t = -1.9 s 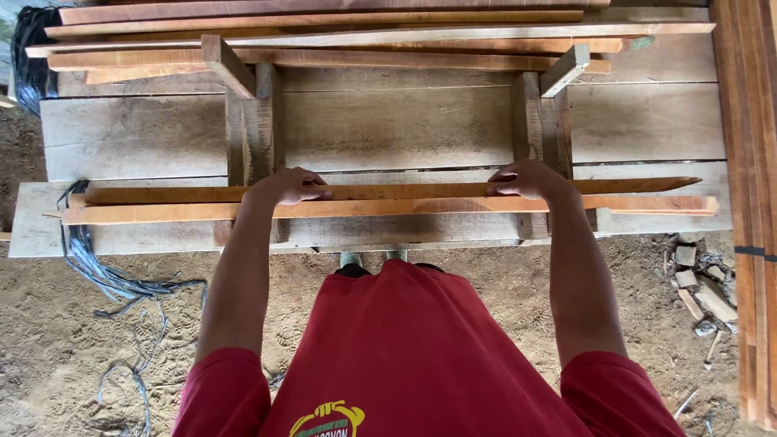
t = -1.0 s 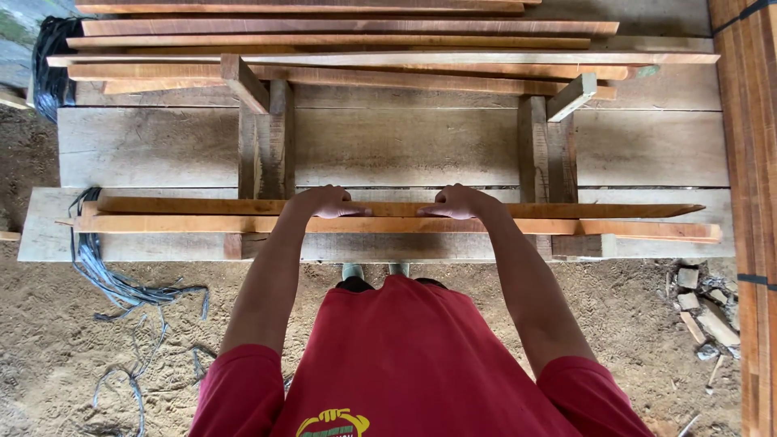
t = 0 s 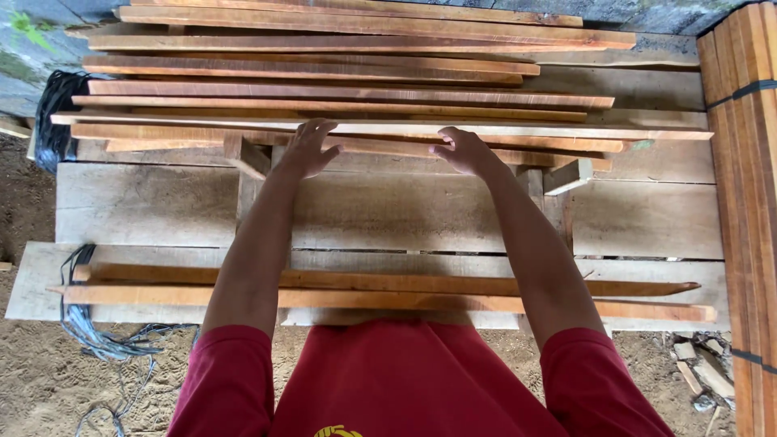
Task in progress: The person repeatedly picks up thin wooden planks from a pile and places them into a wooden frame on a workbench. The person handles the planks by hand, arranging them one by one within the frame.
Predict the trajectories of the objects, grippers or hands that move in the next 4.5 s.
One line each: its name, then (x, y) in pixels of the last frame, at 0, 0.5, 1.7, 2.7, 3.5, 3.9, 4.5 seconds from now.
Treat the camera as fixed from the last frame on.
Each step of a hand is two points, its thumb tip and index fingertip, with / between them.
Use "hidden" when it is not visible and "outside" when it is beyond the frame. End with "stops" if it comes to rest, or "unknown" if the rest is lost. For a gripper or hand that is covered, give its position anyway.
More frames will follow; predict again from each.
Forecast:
light tan wooden plank: (352, 93) (351, 98) (370, 121) (371, 220) (380, 276) (378, 278) (384, 268)
left hand: (340, 149)/(337, 125) (310, 122)/(306, 110) (311, 135)/(295, 109) (341, 235)/(309, 208) (333, 278)/(320, 270) (332, 295)/(316, 272) (303, 295)/(293, 262)
right hand: (431, 150)/(441, 134) (447, 119)/(454, 106) (450, 132)/(477, 109) (462, 242)/(471, 219) (451, 291)/(454, 273) (448, 307)/(455, 275) (498, 305)/(512, 272)

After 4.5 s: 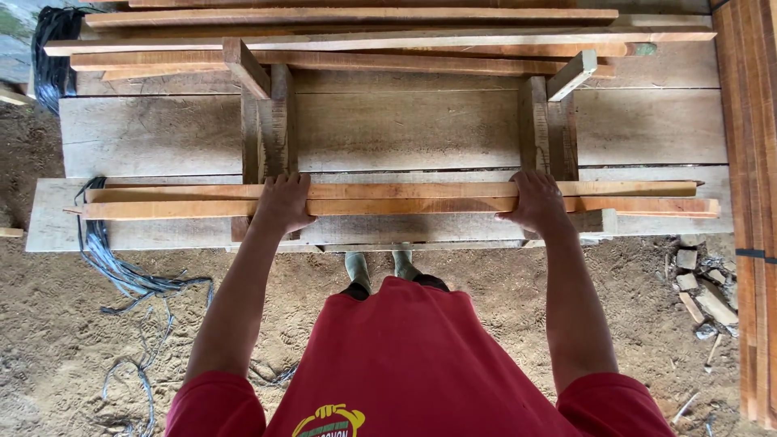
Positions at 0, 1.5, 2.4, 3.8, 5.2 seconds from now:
long reddish-brown wooden plank: (352, 16) (352, 16) (352, 16) (352, 16) (384, 10)
left hand: (314, 219)/(303, 186) (302, 220)/(306, 188) (301, 215)/(308, 188) (316, 54)/(317, 55) (300, 26)/outside
right hand: (502, 218)/(514, 183) (517, 220)/(518, 188) (514, 215)/(518, 180) (470, 56)/(471, 51) (511, 27)/outside

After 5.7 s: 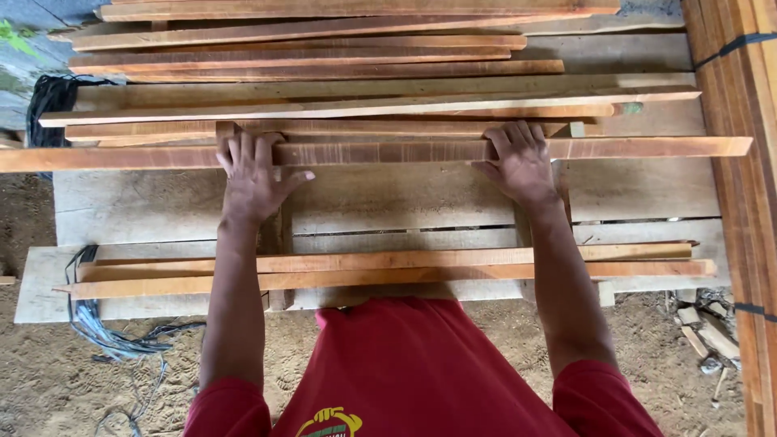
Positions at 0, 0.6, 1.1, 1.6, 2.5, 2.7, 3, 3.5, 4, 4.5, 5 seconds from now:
long reddish-brown wooden plank: (374, 153) (383, 215) (379, 222) (384, 238) (380, 243) (384, 245) (389, 226) stops
short bowed orange plank: (328, 44) (328, 44) (328, 44) (328, 44) (328, 44) (328, 44) (328, 44) (328, 44) (328, 44) (328, 44) (341, 27)
left hand: (309, 170)/(277, 139) (328, 223)/(303, 215) (328, 219)/(310, 230) (351, 243)/(322, 251) (302, 246)/(293, 236) (306, 238)/(296, 236) (314, 225)/(298, 227) (312, 139)/(312, 122) (301, 95)/(296, 70) (318, 72)/(296, 43) (306, 89)/(299, 68)
right hand: (475, 167)/(484, 134) (455, 222)/(464, 207) (463, 223)/(472, 224) (434, 243)/(452, 248) (506, 237)/(511, 229) (494, 230)/(509, 230) (495, 222)/(513, 223) (479, 118)/(487, 117) (459, 89)/(460, 71) (431, 45)/(443, 31) (432, 48)/(448, 40)

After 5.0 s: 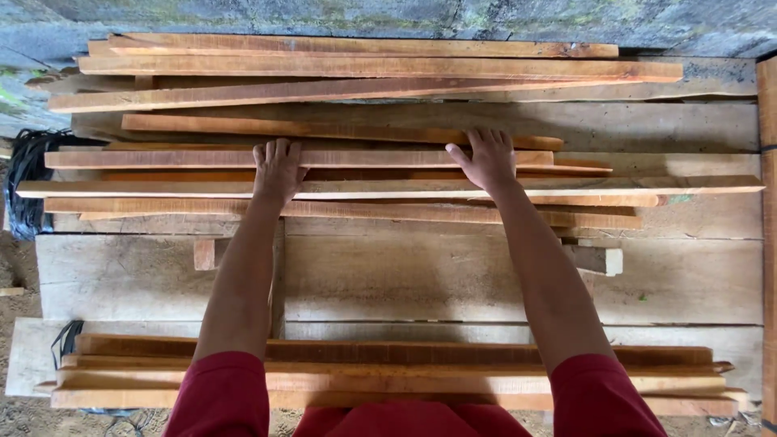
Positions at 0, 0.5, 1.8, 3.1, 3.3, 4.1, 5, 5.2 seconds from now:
pinkish-brown wooden plank: (299, 159) (291, 182) (360, 356) (367, 372) (369, 360) (386, 351) stops
left hand: (304, 170)/(296, 147) (313, 186)/(306, 165) (329, 335)/(294, 314) (351, 354)/(355, 334) (369, 339)/(372, 321) (300, 309)/(289, 304) (314, 222)/(309, 215) (309, 178)/(306, 172)
right hand: (449, 147)/(468, 133) (441, 198)/(457, 173) (471, 340)/(497, 317) (427, 358)/(427, 342) (418, 351)/(416, 334) (498, 326)/(514, 315) (492, 221)/(500, 214) (481, 186)/(487, 179)

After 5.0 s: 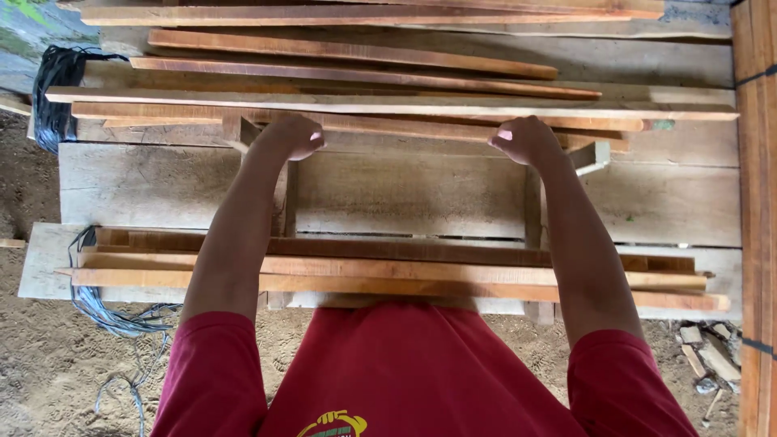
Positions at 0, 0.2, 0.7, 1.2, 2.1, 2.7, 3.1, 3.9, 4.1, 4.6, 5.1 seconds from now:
orange-brown wooden plank: (364, 78) (364, 78) (377, 74) (390, 80) (433, 99) (389, 223) (388, 253) (400, 258) (404, 262) (386, 262) (382, 262)
left hand: (325, 139)/(319, 138) (319, 104)/(315, 101) (312, 86)/(304, 66) (306, 99)/(297, 82) (321, 114)/(287, 99) (327, 221)/(305, 197) (331, 250)/(315, 228) (408, 247)/(399, 238) (407, 252)/(397, 242) (308, 239)/(290, 240) (316, 238)/(297, 234)
right hand: (492, 142)/(498, 140) (483, 110)/(487, 107) (470, 93)/(477, 79) (474, 97)/(486, 73) (486, 108)/(536, 76) (477, 226)/(497, 205) (468, 249)/(480, 235) (412, 249)/(421, 240) (437, 256)/(449, 243) (500, 246)/(517, 250) (493, 246)/(512, 250)

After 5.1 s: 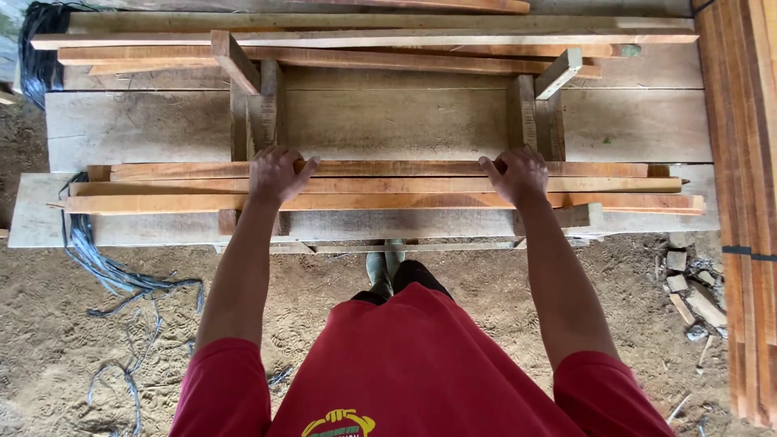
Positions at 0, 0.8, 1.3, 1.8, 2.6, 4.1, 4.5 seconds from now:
long reddish-brown wooden plank: hidden hidden hidden hidden (366, 121) (377, 98) (380, 100)
orange-brown wooden plank: (379, 169) (379, 165) (376, 170) (372, 156) (368, 116) (377, 90) (380, 92)
left hand: (315, 163)/(296, 163) (313, 158)/(294, 174) (341, 173)/(317, 181) (350, 160)/(316, 169) (343, 116)/(318, 111) (289, 84)/(294, 103) (286, 104)/(263, 97)
right hand: (483, 162)/(500, 167) (483, 160)/(502, 166) (438, 170)/(463, 184) (430, 153)/(457, 172) (425, 113)/(452, 107) (505, 83)/(498, 103) (511, 113)/(548, 113)

